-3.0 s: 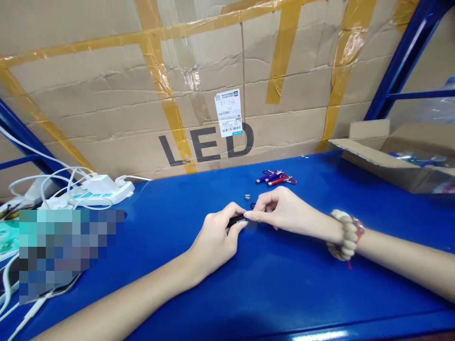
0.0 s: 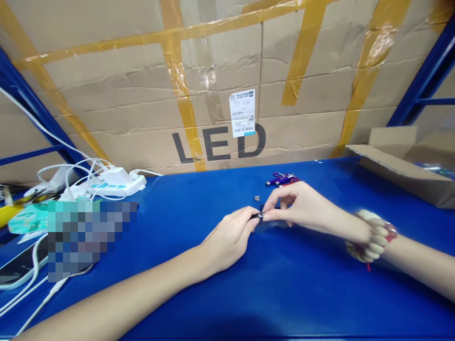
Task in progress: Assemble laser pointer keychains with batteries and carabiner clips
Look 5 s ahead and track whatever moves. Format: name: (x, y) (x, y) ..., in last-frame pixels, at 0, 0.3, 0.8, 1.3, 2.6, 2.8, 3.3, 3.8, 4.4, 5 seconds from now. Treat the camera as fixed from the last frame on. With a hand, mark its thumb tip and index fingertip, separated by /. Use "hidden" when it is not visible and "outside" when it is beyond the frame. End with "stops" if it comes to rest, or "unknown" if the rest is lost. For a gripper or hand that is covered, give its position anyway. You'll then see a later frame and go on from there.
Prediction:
black laser pointer body: (254, 216) (254, 219) (254, 219) (252, 226) (248, 219) (247, 219) (252, 226) (253, 227) (246, 217) (253, 226)
small silver end cap: (261, 215) (262, 219) (262, 219) (263, 225) (260, 216) (259, 215) (263, 224) (261, 225) (256, 215) (262, 226)
left hand: (258, 219)/(261, 227) (256, 220)/(260, 231) (257, 221)/(264, 225) (256, 227)/(262, 229) (258, 221)/(263, 221) (258, 218)/(263, 221) (260, 227)/(264, 229) (258, 230)/(261, 233) (255, 219)/(261, 218) (258, 228)/(267, 230)
right hand: (262, 220)/(264, 216) (261, 221)/(265, 219) (261, 222)/(263, 221) (260, 228)/(262, 226) (260, 221)/(262, 220) (260, 219)/(262, 219) (263, 227)/(268, 225) (257, 229)/(269, 235) (262, 219)/(259, 209) (270, 221)/(268, 226)

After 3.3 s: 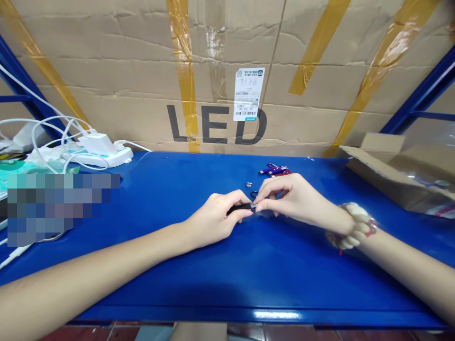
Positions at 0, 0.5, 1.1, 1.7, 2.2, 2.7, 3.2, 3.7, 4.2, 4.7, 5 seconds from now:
black laser pointer body: (241, 207) (242, 208) (236, 199) (242, 208) (242, 212) (242, 207) (246, 206) (242, 211) (242, 206) (243, 205) (237, 200)
small silver end cap: (253, 207) (251, 206) (247, 197) (252, 208) (252, 213) (253, 208) (254, 206) (251, 212) (251, 206) (252, 204) (247, 198)
left hand: (249, 209)/(252, 212) (247, 212)/(249, 214) (245, 202)/(251, 201) (247, 210)/(256, 212) (243, 214)/(246, 218) (248, 210)/(252, 211) (246, 208)/(254, 214) (245, 213)/(255, 216) (245, 208)/(255, 208) (246, 206)/(255, 210) (243, 200)/(250, 206)
right hand: (253, 208)/(257, 209) (247, 210)/(257, 218) (253, 201)/(251, 192) (261, 204)/(257, 208) (248, 213)/(252, 214) (250, 210)/(255, 209) (251, 208)/(255, 206) (247, 213)/(254, 214) (249, 211)/(255, 211) (250, 209)/(258, 216) (248, 201)/(252, 198)

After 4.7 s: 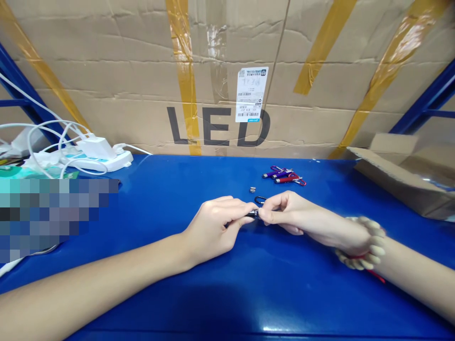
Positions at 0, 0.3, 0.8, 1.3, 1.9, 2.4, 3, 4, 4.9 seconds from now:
black laser pointer body: (249, 215) (241, 209) (244, 213) (249, 219) (245, 216) (243, 213) (245, 213) (247, 214) (251, 219)
small silver end cap: (258, 213) (252, 206) (256, 213) (259, 220) (255, 215) (255, 212) (259, 212) (256, 214) (261, 218)
left hand: (252, 216)/(261, 220) (248, 208)/(256, 216) (250, 213)/(258, 220) (250, 221)/(254, 233) (250, 216)/(259, 223) (251, 215)/(261, 219) (254, 217)/(259, 218) (253, 217)/(252, 224) (254, 223)/(256, 231)
right hand: (256, 219)/(265, 226) (254, 210)/(257, 206) (266, 210)/(260, 214) (257, 218)/(261, 221) (254, 216)/(257, 217) (255, 214)/(254, 213) (257, 214)/(261, 212) (259, 214)/(259, 214) (278, 210)/(276, 220)

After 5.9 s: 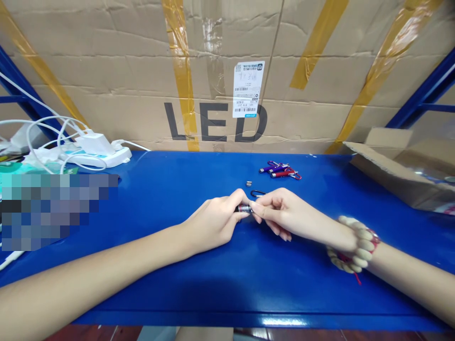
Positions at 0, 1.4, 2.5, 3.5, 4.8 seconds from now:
left hand: (245, 213)/(249, 214) (243, 215)/(247, 214) (244, 212)/(244, 216) (248, 204)/(251, 211) (246, 208)/(251, 213)
right hand: (245, 212)/(259, 225) (248, 210)/(254, 212) (247, 212)/(251, 214) (248, 207)/(253, 206) (248, 208)/(254, 210)

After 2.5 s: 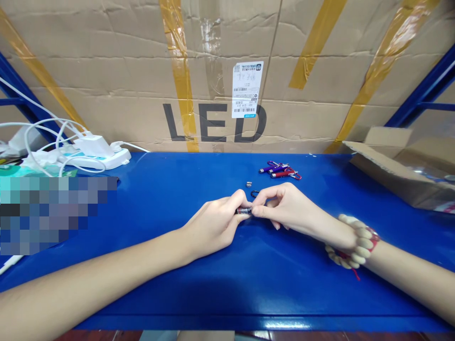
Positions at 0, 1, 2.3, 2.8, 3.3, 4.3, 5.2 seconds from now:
left hand: (244, 213)/(245, 217) (248, 205)/(252, 212) (247, 210)/(251, 214) (246, 210)/(248, 211) (246, 204)/(250, 214) (246, 211)/(254, 217) (246, 207)/(260, 201)
right hand: (247, 213)/(251, 215) (248, 208)/(253, 207) (248, 210)/(254, 211) (248, 212)/(251, 210) (255, 206)/(251, 205) (258, 210)/(260, 218) (248, 205)/(261, 225)

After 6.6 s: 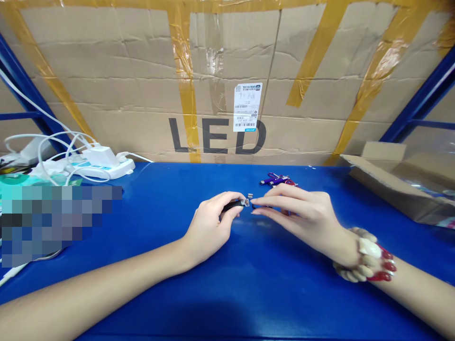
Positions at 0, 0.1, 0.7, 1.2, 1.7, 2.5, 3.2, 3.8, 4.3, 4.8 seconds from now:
black laser pointer body: (235, 204) (235, 205) (236, 204) (237, 207) (236, 207) (237, 209) (239, 214) (242, 224) (241, 222) (241, 219)
small silver end cap: (247, 202) (247, 203) (248, 202) (250, 206) (249, 207) (250, 208) (253, 213) (255, 224) stops
left hand: (239, 204)/(248, 202) (240, 205)/(249, 204) (241, 205)/(250, 204) (243, 209)/(252, 207) (244, 209)/(252, 207) (245, 211)/(253, 210) (248, 216)/(258, 216) (248, 225)/(246, 234) (247, 224)/(245, 229) (249, 223)/(259, 220)
right hand: (261, 209)/(254, 202) (260, 210)/(253, 202) (260, 210)/(254, 201) (258, 211)/(256, 205) (258, 211)/(254, 204) (260, 212)/(255, 206) (260, 213)/(258, 214) (250, 225)/(255, 225) (252, 224)/(258, 232) (254, 226)/(259, 231)

